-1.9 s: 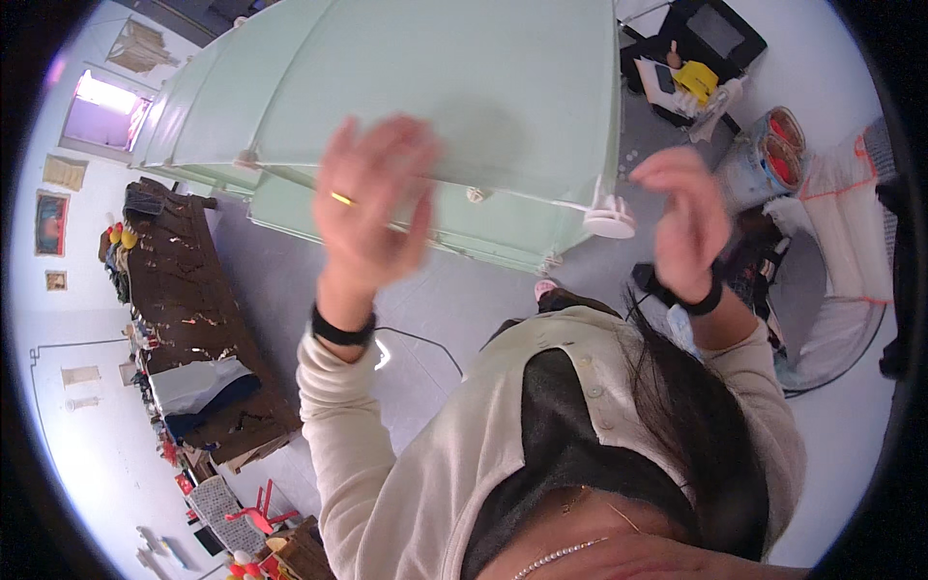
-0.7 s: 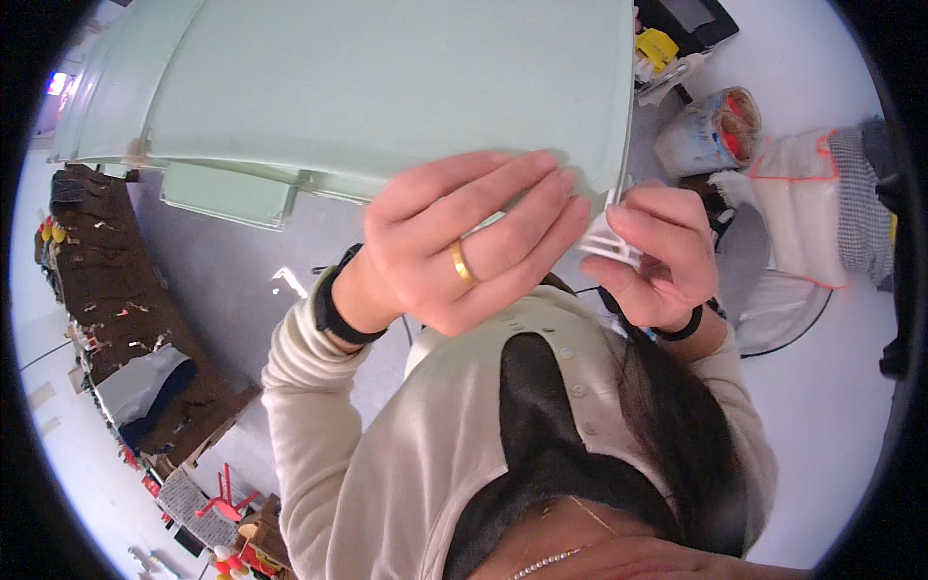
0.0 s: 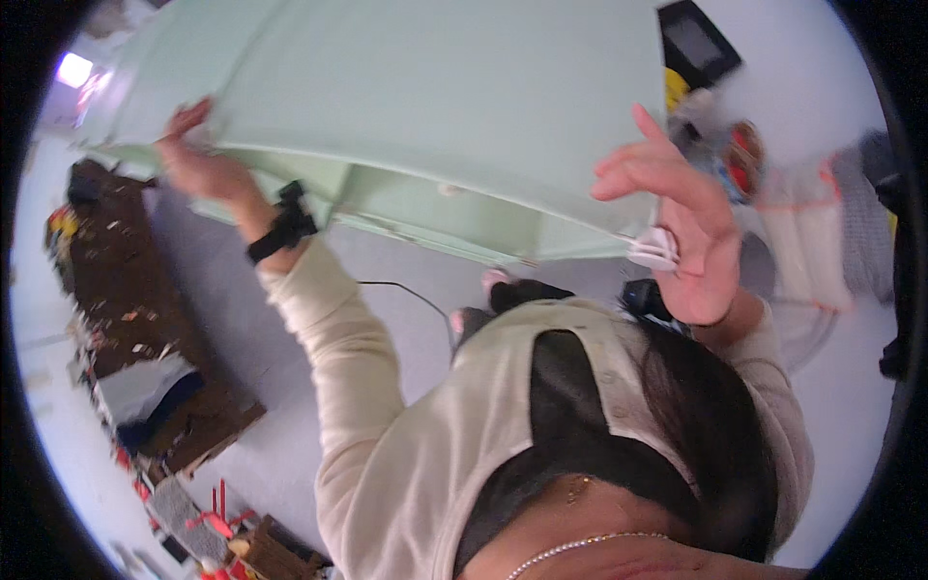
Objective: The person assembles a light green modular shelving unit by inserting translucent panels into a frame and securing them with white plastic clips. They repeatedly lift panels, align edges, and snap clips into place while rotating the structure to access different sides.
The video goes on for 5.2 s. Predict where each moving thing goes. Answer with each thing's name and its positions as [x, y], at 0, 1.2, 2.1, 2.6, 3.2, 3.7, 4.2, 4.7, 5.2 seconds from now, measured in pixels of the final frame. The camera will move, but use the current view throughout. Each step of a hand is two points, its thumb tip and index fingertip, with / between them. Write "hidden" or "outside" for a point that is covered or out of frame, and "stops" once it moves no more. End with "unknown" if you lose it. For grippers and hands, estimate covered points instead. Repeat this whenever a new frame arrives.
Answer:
light green translucent panel: [248, 201] [248, 201] [248, 201] [248, 201] [248, 201] [248, 201] [248, 201] [248, 201] [257, 177]
left hand: [174, 145]/[201, 109] [176, 138]/[198, 107] [742, 313]/[547, 134] [754, 279]/[505, 79] [742, 278]/[489, 113] [394, 286]/[350, 206] [329, 360]/[365, 344] [300, 292]/[298, 284] [246, 203]/[250, 209]
right hand: [709, 242]/[629, 175] [675, 256]/[632, 182] unknown

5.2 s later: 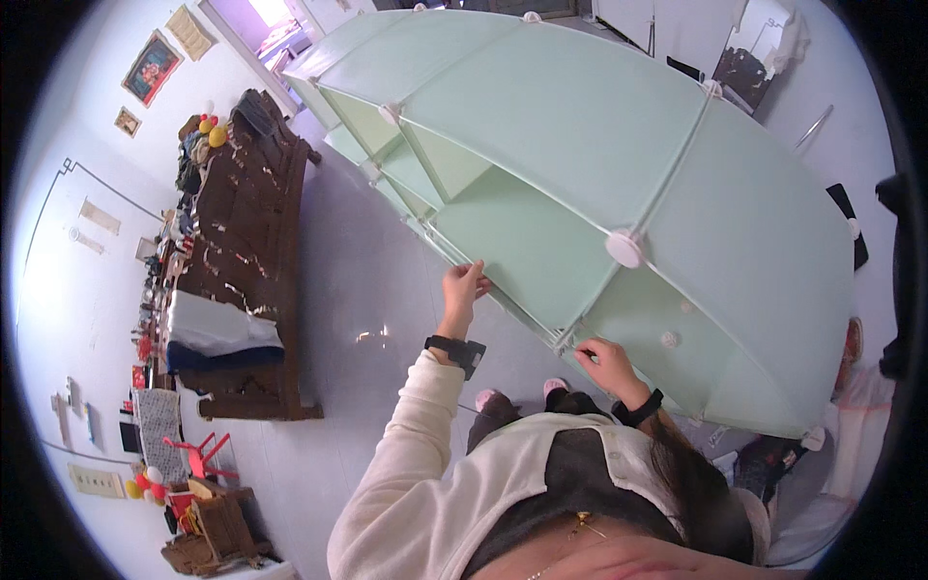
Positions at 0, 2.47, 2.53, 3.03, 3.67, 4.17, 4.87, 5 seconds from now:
light green translucent panel: [519, 254] [842, 108] [834, 103] [807, 98] [802, 101] [805, 106] [799, 73] [798, 72]
left hand: [482, 264]/[478, 269] [762, 18]/[744, 10] [755, 21]/[740, 14] [729, 25]/[723, 21] [725, 21]/[719, 20] [728, 22]/[722, 20] [716, 22]/[712, 20] [716, 24]/[714, 23]
right hand: [579, 355]/[580, 351] [891, 230]/[891, 210] [885, 226]/[885, 206] [866, 202]/[865, 186] [865, 197]/[862, 183] [868, 202]/[865, 188] [862, 198]/[850, 200] [858, 199]/[848, 203]

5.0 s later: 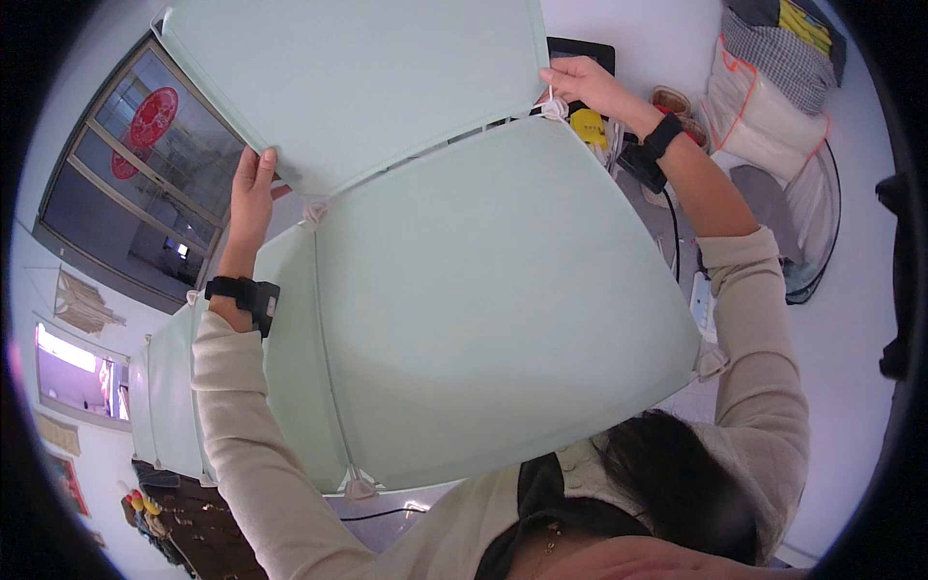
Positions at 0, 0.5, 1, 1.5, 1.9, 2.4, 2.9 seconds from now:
light green translucent panel: [365, 72] [388, 98] [405, 81] [425, 145] stops
left hand: [269, 148]/[275, 137] [275, 156]/[283, 154] [288, 151]/[290, 149] [229, 447]/[221, 422] [326, 495]/[326, 486] [342, 462]/[321, 457] [319, 464]/[314, 460]
right hand: [541, 75]/[537, 89] [550, 80]/[551, 85] [548, 80]/[543, 85] [648, 106]/[633, 100] [786, 185]/[771, 170] [705, 405]/[700, 398] [558, 468]/[557, 461]

